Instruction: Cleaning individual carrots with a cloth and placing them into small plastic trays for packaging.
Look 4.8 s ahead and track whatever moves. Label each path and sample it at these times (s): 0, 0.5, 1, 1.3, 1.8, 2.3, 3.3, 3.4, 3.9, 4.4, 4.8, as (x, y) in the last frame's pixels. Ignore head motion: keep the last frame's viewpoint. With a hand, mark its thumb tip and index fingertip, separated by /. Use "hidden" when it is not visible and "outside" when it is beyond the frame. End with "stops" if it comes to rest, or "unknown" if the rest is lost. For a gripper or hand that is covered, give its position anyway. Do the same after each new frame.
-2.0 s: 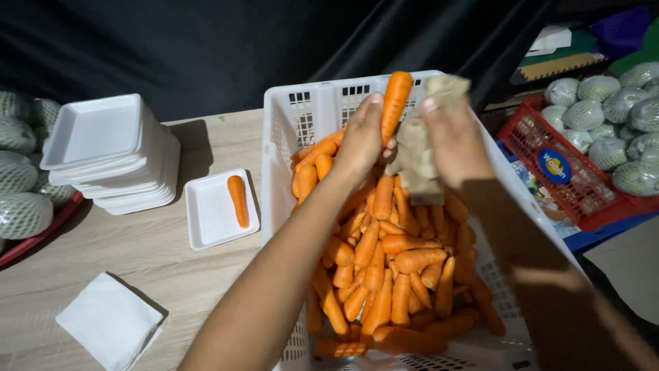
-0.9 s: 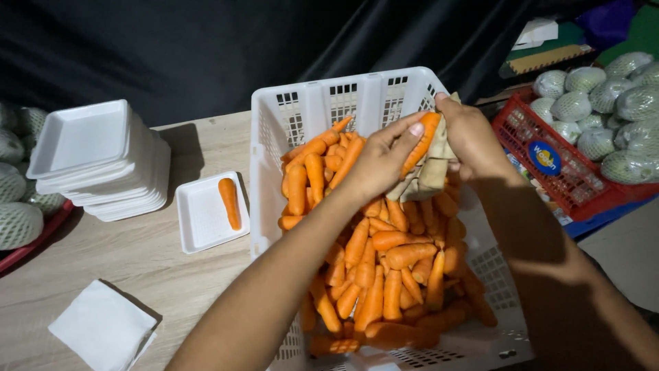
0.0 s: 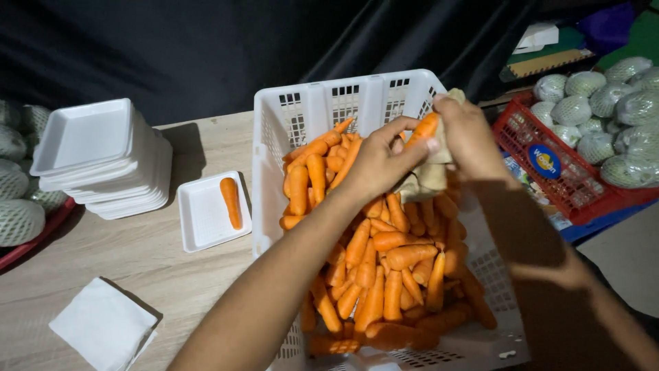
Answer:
beige cloth: (432, 165) (432, 174) (418, 172) (407, 166) (420, 184) (422, 165) (424, 183) (427, 184) (405, 167) (422, 180) (435, 175)
orange carrot: (420, 134) (409, 143) (408, 122) (397, 110) (413, 155) (403, 131) (410, 164) (412, 169) (395, 127) (407, 159) (408, 156)
left hand: (432, 147)/(432, 129) (418, 163)/(421, 125) (397, 138)/(420, 114) (399, 128)/(390, 111) (415, 156)/(407, 139) (397, 146)/(395, 127) (409, 172)/(411, 153) (409, 178)/(412, 158) (389, 130)/(391, 125) (414, 155)/(419, 142) (391, 168)/(410, 143)
right hand: (431, 96)/(424, 107) (432, 116)/(431, 137) (420, 101)/(416, 111) (393, 117)/(409, 91) (411, 116)/(434, 96) (432, 104)/(447, 102) (432, 122)/(451, 110) (439, 124)/(452, 114) (396, 113)/(430, 103) (425, 117)/(445, 105) (437, 118)/(436, 135)

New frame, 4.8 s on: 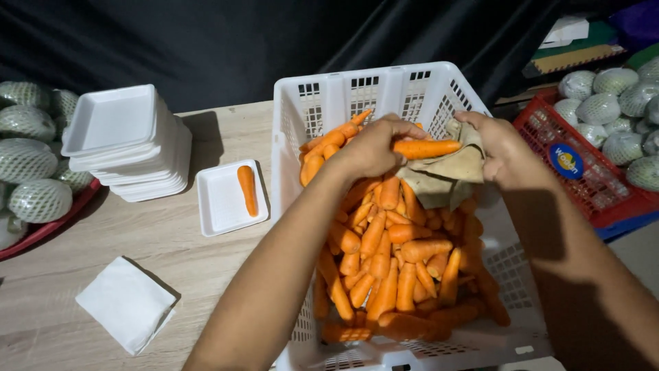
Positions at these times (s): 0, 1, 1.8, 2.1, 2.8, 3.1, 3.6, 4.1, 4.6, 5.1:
beige cloth: (451, 170) (444, 165) (426, 164) (408, 176) (418, 177) (418, 176) (417, 177) (427, 166) (432, 166) (430, 161)
orange carrot: (425, 149) (426, 146) (425, 99) (343, 58) (229, 184) (232, 184) (235, 183) (235, 192) stops
orange carrot: hidden hidden hidden hidden (365, 158) (365, 158) (365, 158) (365, 158) (379, 166) (394, 120)
left hand: (407, 161)/(427, 136) (430, 147)/(419, 120) (428, 113)/(419, 83) (351, 64)/(331, 44) (231, 183)/(224, 178) (236, 187)/(230, 184) (244, 181)/(233, 183) (319, 117)/(315, 98) (385, 164)/(369, 148) (393, 114)/(383, 123)
right hand: (456, 111)/(455, 129) (444, 102)/(453, 92) (442, 93)/(434, 93) (401, 129)/(388, 138) (407, 127)/(402, 126) (407, 128)/(402, 128) (406, 128)/(400, 125) (422, 116)/(412, 114) (425, 108)/(430, 105) (437, 99)/(453, 90)

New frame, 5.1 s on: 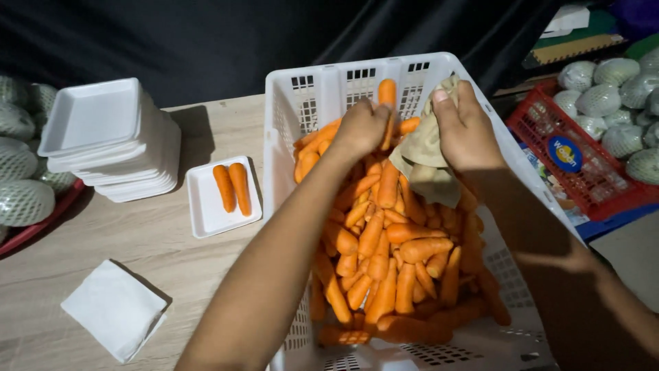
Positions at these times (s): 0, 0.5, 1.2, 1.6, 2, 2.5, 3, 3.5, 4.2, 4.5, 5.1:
beige cloth: (424, 155) (431, 160) (442, 158) (413, 146) (458, 160) (429, 162) (447, 160) (450, 153) (376, 177) (434, 158) (411, 148)
orange carrot: (387, 111) (434, 98) (440, 109) (425, 88) (451, 130) (423, 111) (435, 126) (445, 112) (386, 86) (437, 108) (422, 87)
left hand: (386, 105)/(375, 115) (430, 107)/(433, 127) (428, 107)/(433, 135) (406, 101)/(417, 116) (472, 151)/(439, 148) (424, 116)/(420, 133) (443, 134)/(424, 143) (439, 99)/(435, 142) (379, 81)/(389, 98) (425, 104)/(434, 138) (413, 91)/(415, 109)
right hand: (431, 89)/(448, 78) (437, 94)/(440, 87) (469, 84)/(474, 75) (410, 114)/(411, 99) (482, 95)/(475, 94) (430, 95)/(443, 84) (458, 97)/(452, 100) (470, 82)/(467, 85) (379, 138)/(382, 113) (465, 87)/(464, 92) (416, 106)/(431, 96)

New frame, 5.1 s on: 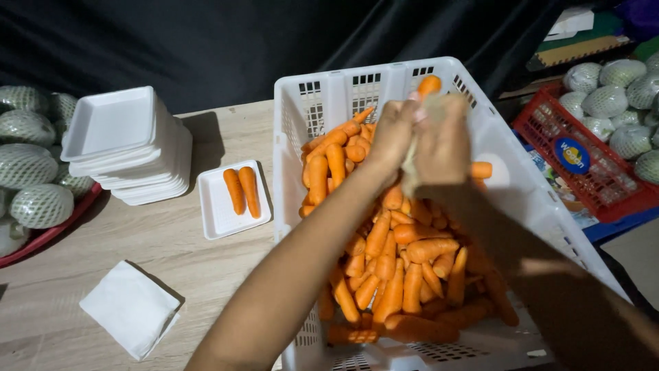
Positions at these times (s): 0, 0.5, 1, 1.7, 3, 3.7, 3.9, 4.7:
beige cloth: (417, 149) (410, 147) (405, 159) (412, 143) (439, 156) (451, 165) (448, 159) (389, 209)
orange carrot: (427, 91) (379, 102) (405, 104) (412, 99) (419, 131) (435, 128) (445, 113) (333, 78)
left hand: (419, 94)/(421, 112) (367, 72)/(387, 92) (401, 91)/(412, 100) (401, 103)/(414, 112) (432, 116)/(426, 141) (453, 124)/(439, 129) (447, 107)/(437, 121) (319, 44)/(325, 53)
right hand: (422, 109)/(436, 99) (426, 104)/(447, 88) (398, 123)/(408, 113) (410, 123)/(414, 108) (452, 101)/(449, 110) (458, 108)/(450, 109) (465, 101)/(455, 97) (379, 161)/(384, 173)

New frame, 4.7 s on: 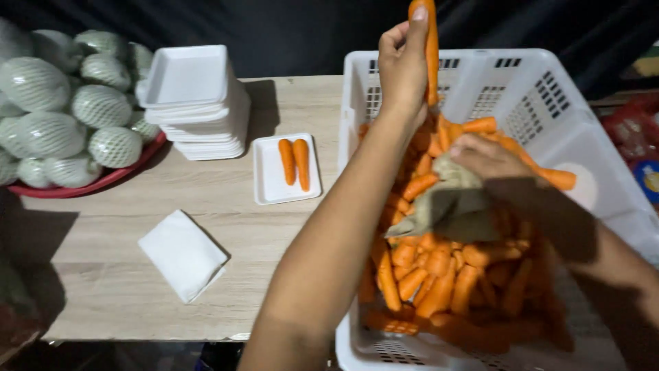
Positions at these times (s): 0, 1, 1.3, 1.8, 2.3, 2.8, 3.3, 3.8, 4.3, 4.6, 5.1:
beige cloth: (453, 201) (462, 198) (468, 200) (461, 200) (488, 179) (500, 142) (491, 146) (493, 150) (500, 157) (477, 162) (513, 167)
orange carrot: (428, 52) (273, 156) (273, 156) (275, 164) stops
orange carrot: (399, 147) (399, 147) (399, 147) (399, 147) (412, 142) (486, 130) (461, 108) (501, 99) (493, 125) (488, 104) (508, 142)
left hand: (419, 13)/(416, 25) (276, 143)/(272, 153) (269, 152)/(270, 155) (354, 87)/(348, 94) (415, 139)/(405, 123) (496, 107)/(501, 107) (470, 82)/(465, 92) (496, 103)/(507, 113) (496, 99)/(509, 111) (489, 101)/(501, 113) (512, 121)/(514, 131)
right hand: (452, 149)/(454, 162) (466, 143)/(466, 163) (468, 147)/(471, 165) (465, 150)/(469, 163) (511, 110)/(508, 128) (534, 93)/(536, 88) (526, 101)/(545, 87) (494, 115)/(501, 107) (513, 104)/(521, 99) (478, 126)/(486, 121) (541, 103)/(549, 100)

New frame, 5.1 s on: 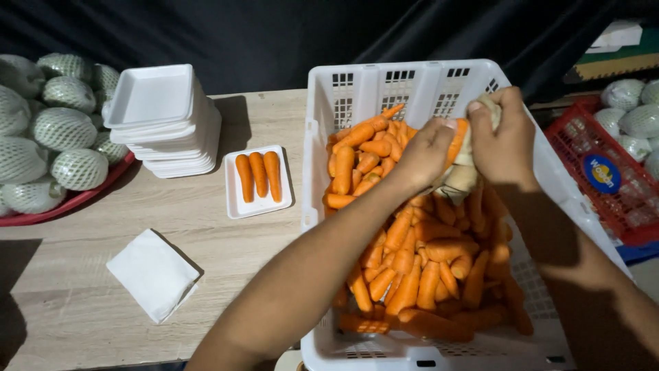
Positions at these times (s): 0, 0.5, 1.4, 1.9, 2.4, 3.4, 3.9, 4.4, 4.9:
beige cloth: (461, 165) (437, 152) (448, 155) (469, 165) (431, 159) (433, 164) (442, 159) (437, 161) (458, 145)
orange carrot: (454, 142) (422, 156) (433, 137) (462, 145) (428, 112) (430, 127) (431, 134) (436, 128) (441, 122)
left hand: (455, 123)/(460, 132) (429, 115)/(435, 128) (430, 112)/(435, 132) (463, 130)/(463, 147) (428, 101)/(443, 125) (435, 102)/(447, 122) (426, 99)/(439, 122) (444, 96)/(450, 121) (457, 125)/(440, 105)
right hand: (478, 105)/(486, 103) (430, 123)/(447, 105) (454, 109)/(458, 105) (476, 107)/(474, 112) (427, 117)/(438, 104) (440, 112)/(445, 102) (452, 102)/(451, 99) (448, 109)/(450, 102) (490, 82)/(483, 83)

